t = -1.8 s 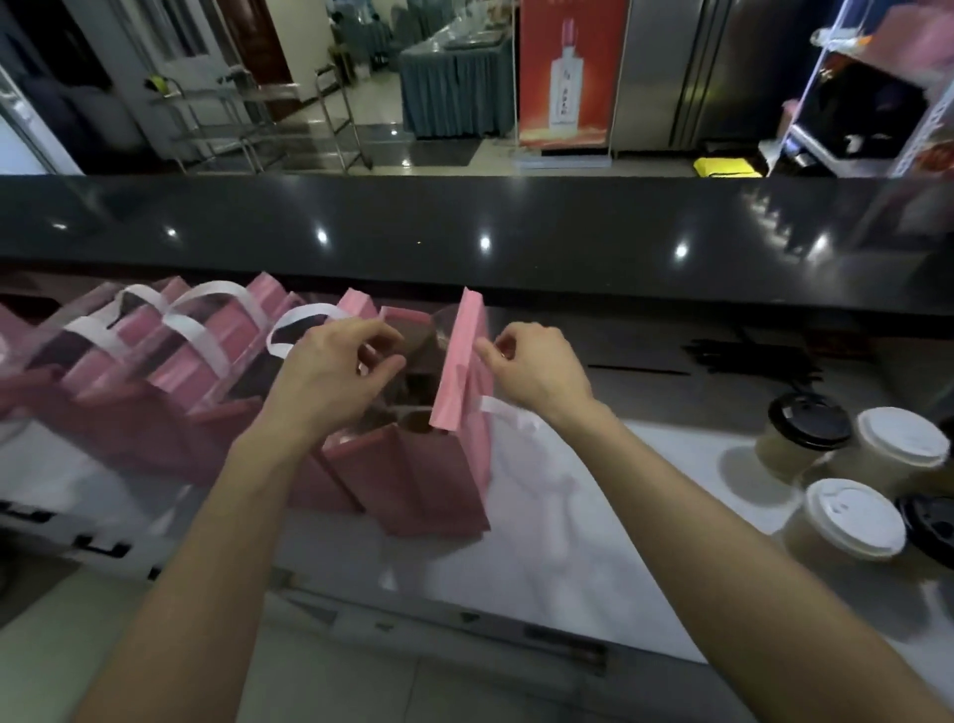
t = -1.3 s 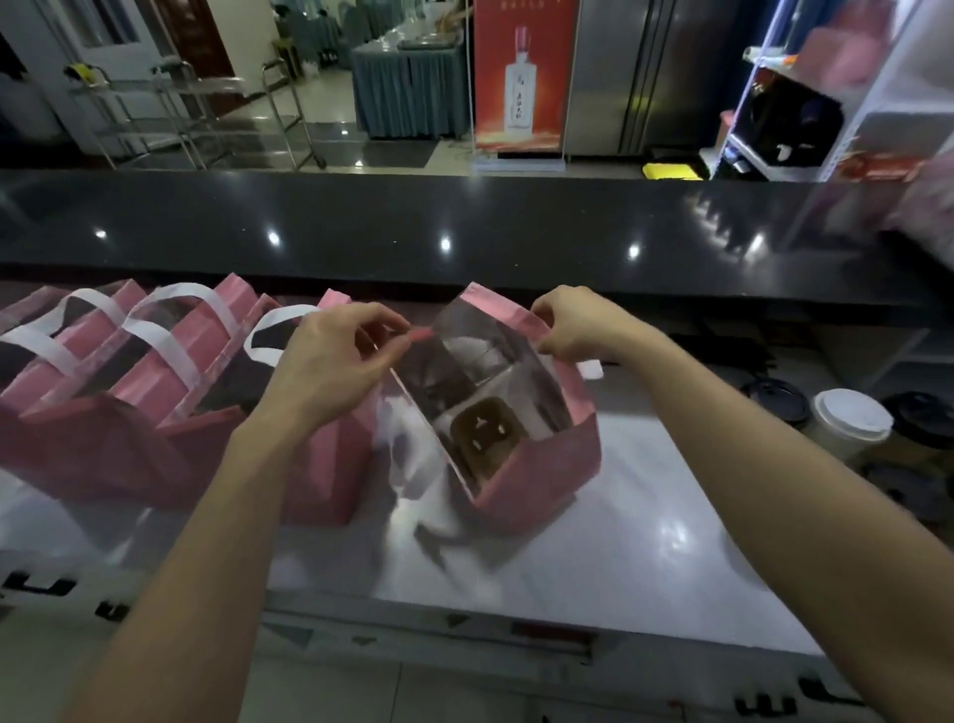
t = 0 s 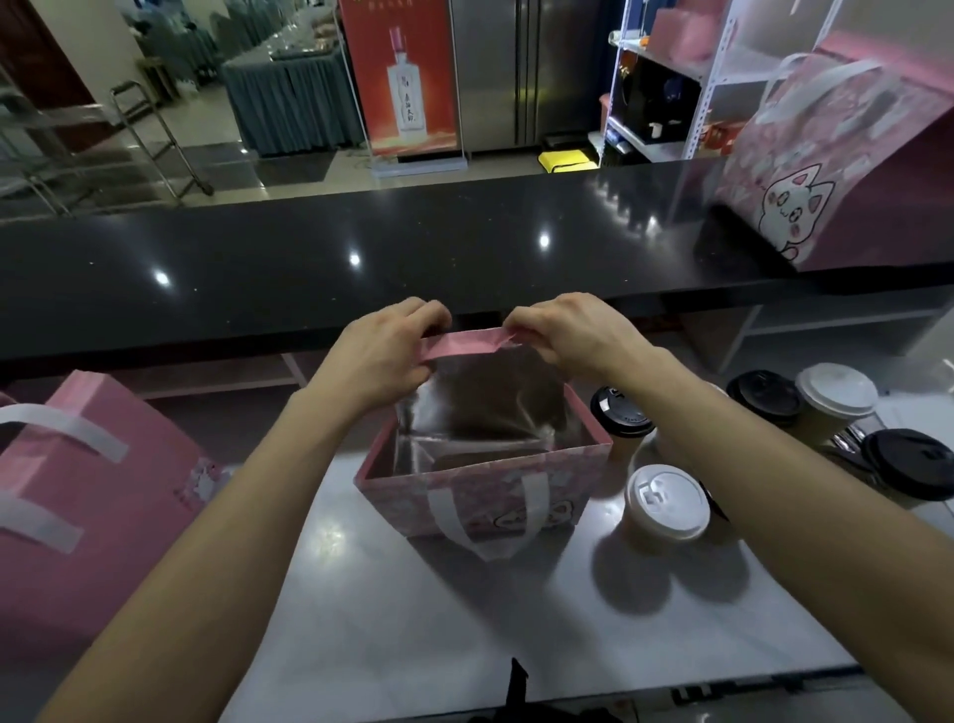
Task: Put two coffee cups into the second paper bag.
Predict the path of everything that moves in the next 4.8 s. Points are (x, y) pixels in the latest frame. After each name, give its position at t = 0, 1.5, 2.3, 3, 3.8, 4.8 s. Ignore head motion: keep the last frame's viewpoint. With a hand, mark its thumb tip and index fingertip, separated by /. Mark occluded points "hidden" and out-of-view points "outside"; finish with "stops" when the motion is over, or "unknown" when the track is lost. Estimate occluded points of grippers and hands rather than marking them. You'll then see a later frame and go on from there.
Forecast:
pink cat-print bag with white handles: (484, 455) (485, 444) (464, 442) (474, 456) (483, 455) (497, 456)
brown coffee cup with black lid: (620, 423) (493, 323) (435, 464) (426, 431) stops
brown coffee cup with white lid: (662, 510) (662, 510) (662, 510) (662, 510) (630, 315) (510, 429)
left hand: (434, 362)/(443, 329) (409, 450)/(405, 340) (410, 501)/(410, 347) (441, 390)/(445, 351) (476, 412)/(498, 357) (466, 496)/(474, 346)
right hand: (517, 330)/(512, 327) (520, 257)/(530, 272) (470, 492)/(429, 438) (512, 358)/(492, 357) (591, 311)/(637, 247) (519, 447)/(505, 384)

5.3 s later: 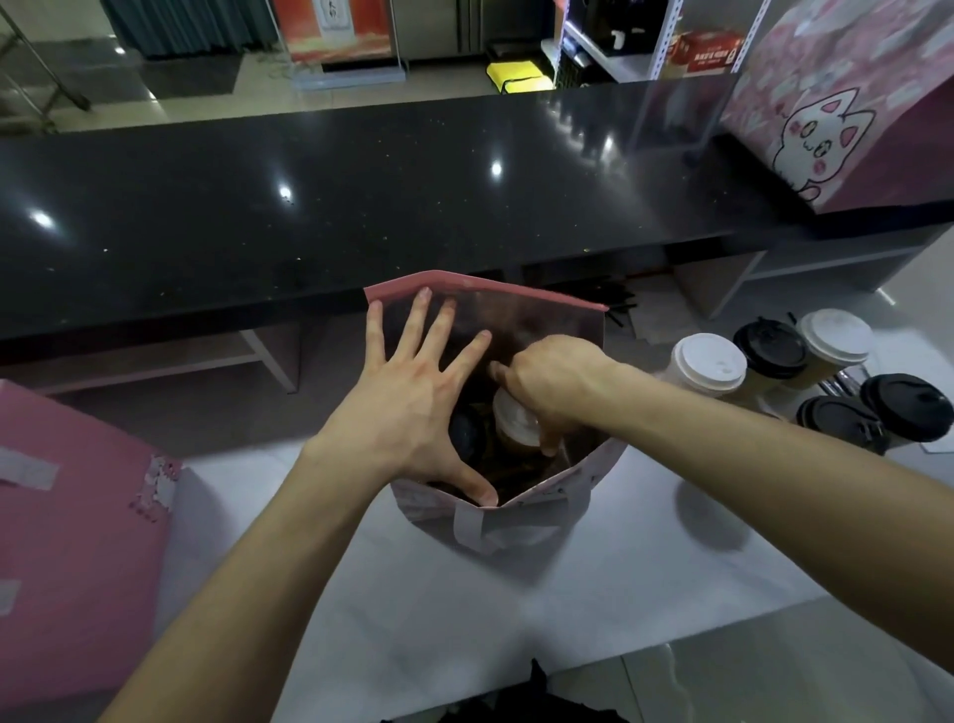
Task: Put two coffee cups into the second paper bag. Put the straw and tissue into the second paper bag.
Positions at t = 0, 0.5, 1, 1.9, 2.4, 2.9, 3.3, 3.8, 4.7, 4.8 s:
wrapped black straws: hidden hidden hidden (851, 384) (885, 345) (940, 312) (906, 294) (930, 294) (888, 281) (886, 280)
white tissues: hidden hidden (939, 423) (939, 423) (939, 423) (939, 423) (939, 423) (940, 421) (938, 290) (936, 290)
left hand: (500, 492)/(484, 320) (502, 482)/(486, 321) (516, 403)/(505, 325) (832, 340)/(803, 299) (884, 298)/(873, 293) (948, 280)/(937, 289) (924, 259)/(909, 268) (949, 272)/(934, 278) (938, 275)/(895, 283) (935, 275)/(893, 282)
right hand: (536, 444)/(496, 367) (536, 445)/(505, 381) (573, 390)/(565, 329) (831, 371)/(866, 378) (891, 338)/(894, 349) (937, 298)/(935, 310) (946, 342)/(940, 349) (945, 411)/outside (875, 374)/(871, 376) (882, 367)/(876, 371)

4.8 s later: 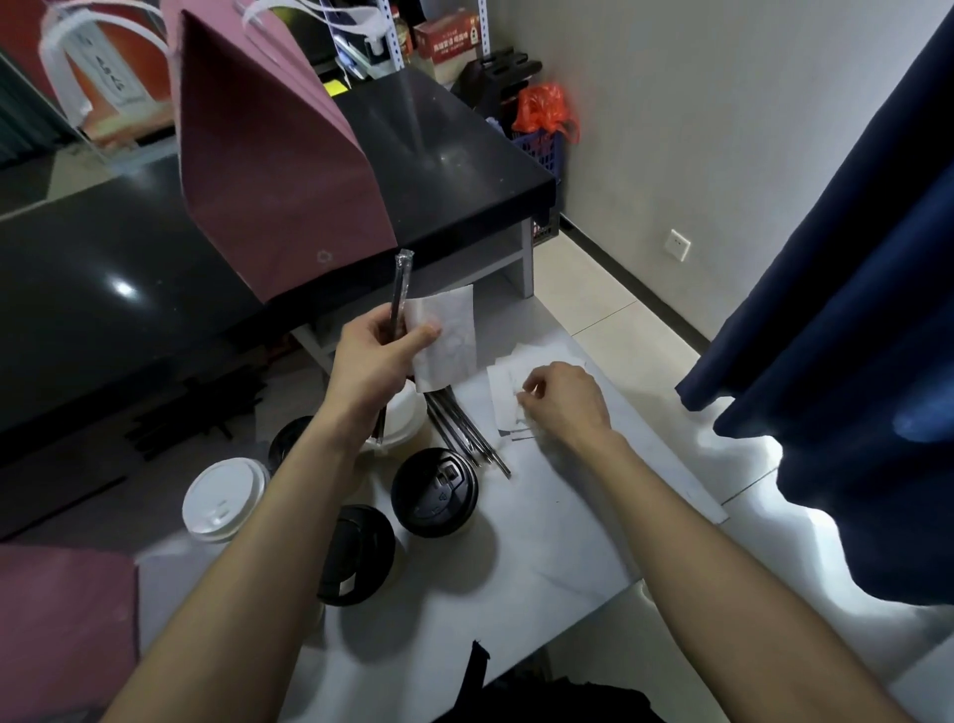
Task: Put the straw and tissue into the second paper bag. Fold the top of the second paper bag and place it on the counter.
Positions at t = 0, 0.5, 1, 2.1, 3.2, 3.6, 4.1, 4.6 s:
pink cat-print bag with white handles: (63, 629) (63, 629) (63, 629) (63, 629) outside outside outside outside
wrapped black straws: (394, 340) (387, 348) (334, 370) outside hidden hidden hidden hidden
white tissues: (443, 338) (460, 317) (415, 334) outside outside outside outside hidden
left hand: (435, 322)/(422, 333) (423, 314)/(415, 318) (326, 313)/(348, 331) outside outside outside outside outside
right hand: (525, 391)/(528, 394) (524, 293)/(501, 304) (452, 326)/(439, 315) (48, 424)/(3, 427) outside outside outside outside

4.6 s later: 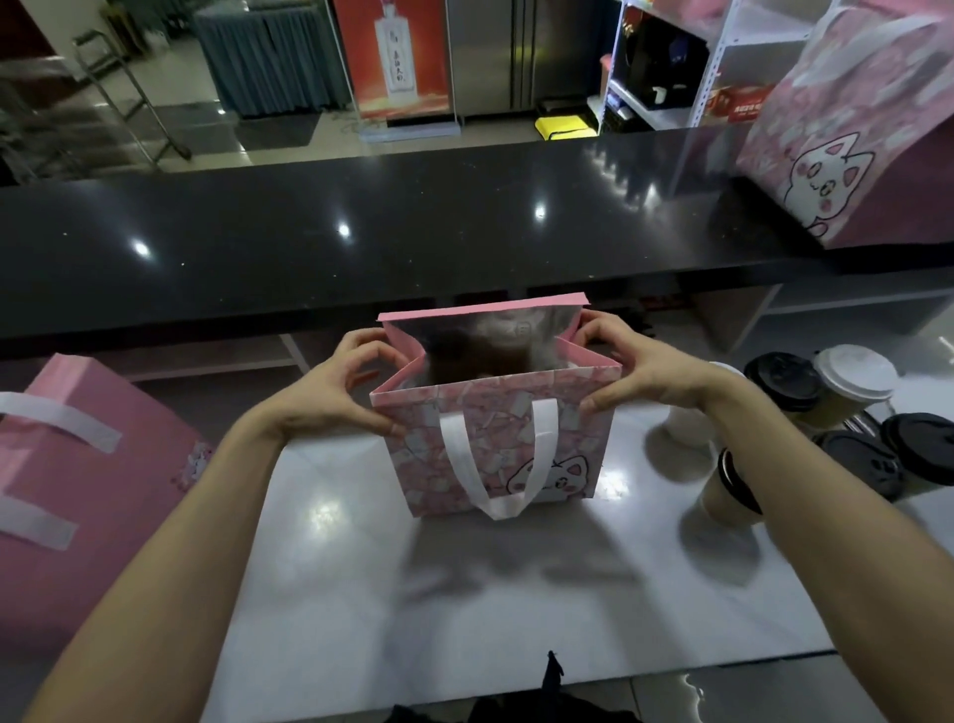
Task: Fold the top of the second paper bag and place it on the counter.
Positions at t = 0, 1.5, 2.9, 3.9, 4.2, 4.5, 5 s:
left hand: (400, 432)/(409, 372) (399, 440)/(404, 391) (399, 379)/(385, 365) (411, 384)/(396, 374) (401, 386)/(398, 376) (477, 384)/(471, 347) (469, 382)/(465, 374)
right hand: (584, 411)/(572, 357) (581, 416)/(574, 373) (599, 373)/(591, 346) (582, 370)/(586, 368) (575, 383)/(586, 374) (503, 389)/(518, 358) (510, 380)/(519, 377)

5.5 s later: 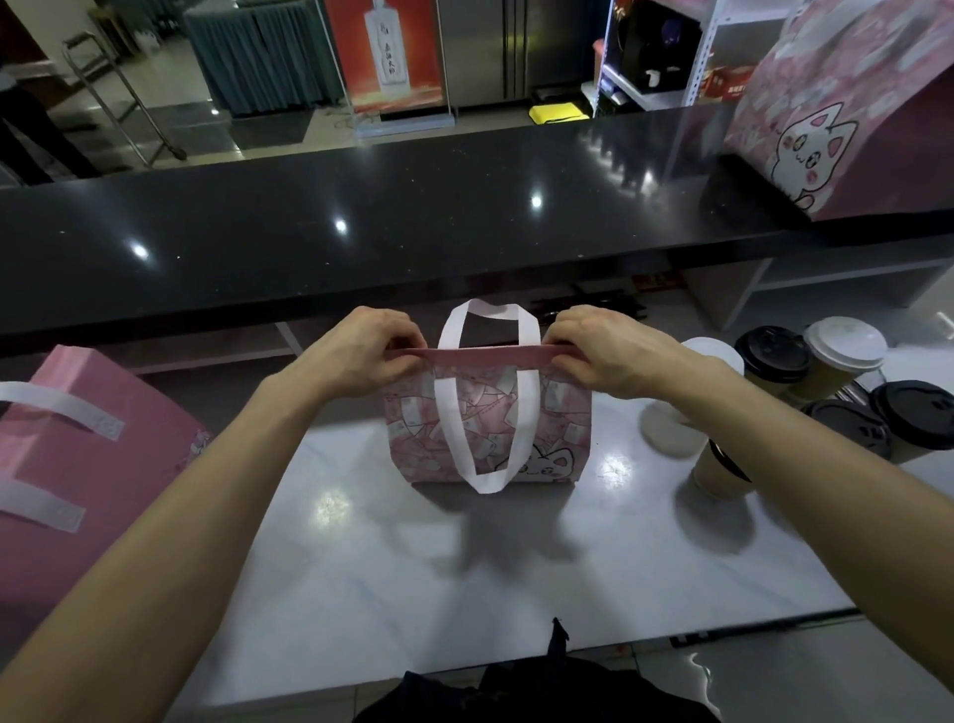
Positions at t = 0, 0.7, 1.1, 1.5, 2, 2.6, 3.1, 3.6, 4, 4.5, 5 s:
pink cat-print bag with white handles: (487, 413) (485, 411) (520, 440) (530, 447) (523, 430) (553, 284) (662, 136) (702, 140) (717, 135) (730, 134) (701, 136)
left hand: (425, 363)/(424, 359) (391, 338)/(411, 332) (407, 357)/(419, 319) (446, 530)/(421, 460) (554, 561)/(469, 430) (540, 437)/(474, 271) (686, 251)/(620, 99) (742, 194)/(675, 103) (778, 207)/(699, 102) (804, 203)/(721, 99) (724, 238)/(679, 165)
right hand: (546, 360)/(547, 357) (578, 372)/(584, 367) (553, 429)/(556, 399) (582, 533)/(617, 478) (543, 547)/(576, 415) (585, 409)/(637, 269) (707, 244)/(750, 110) (783, 281)/(780, 232) (767, 320)/(758, 281) (774, 329)/(766, 291) (765, 329)/(753, 287)

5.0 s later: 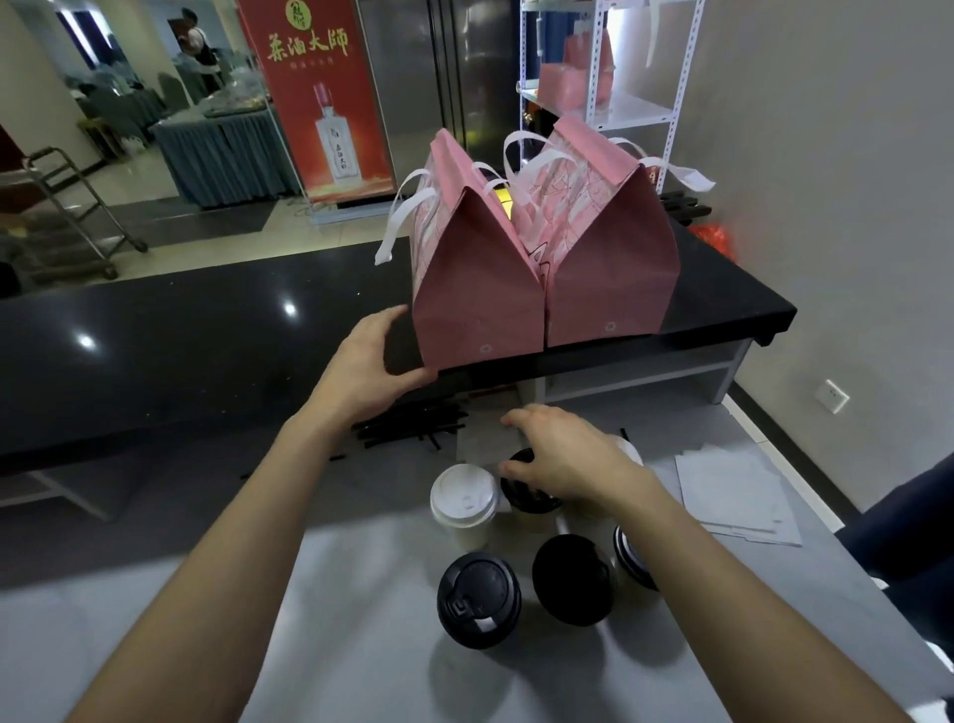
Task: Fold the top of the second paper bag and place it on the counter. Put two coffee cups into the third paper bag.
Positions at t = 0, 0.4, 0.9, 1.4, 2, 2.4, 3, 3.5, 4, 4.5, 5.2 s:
pink cat-print bag with white handles: outside outside outside outside outside outside (140, 657) (187, 622) (233, 602) (240, 584) (190, 600)
white coffee cup with white lid: (465, 505) (465, 505) (465, 505) (465, 505) (465, 505) (465, 505) (465, 505) (465, 505) (459, 496) (363, 389) (244, 591)
left hand: (441, 377)/(405, 304) (261, 543)/(250, 487) outside outside outside outside (38, 610)/(54, 580) (150, 571)/(163, 524) (194, 567)/(202, 482) (164, 571)/(174, 498) (149, 684)/(166, 476)
right hand: (500, 462)/(505, 412) (339, 512)/(349, 452) outside/(6, 581) outside outside outside (197, 472)/(204, 483) (249, 402)/(236, 411) (433, 557)/(459, 461) (287, 399)/(348, 313) (225, 625)/(232, 541)

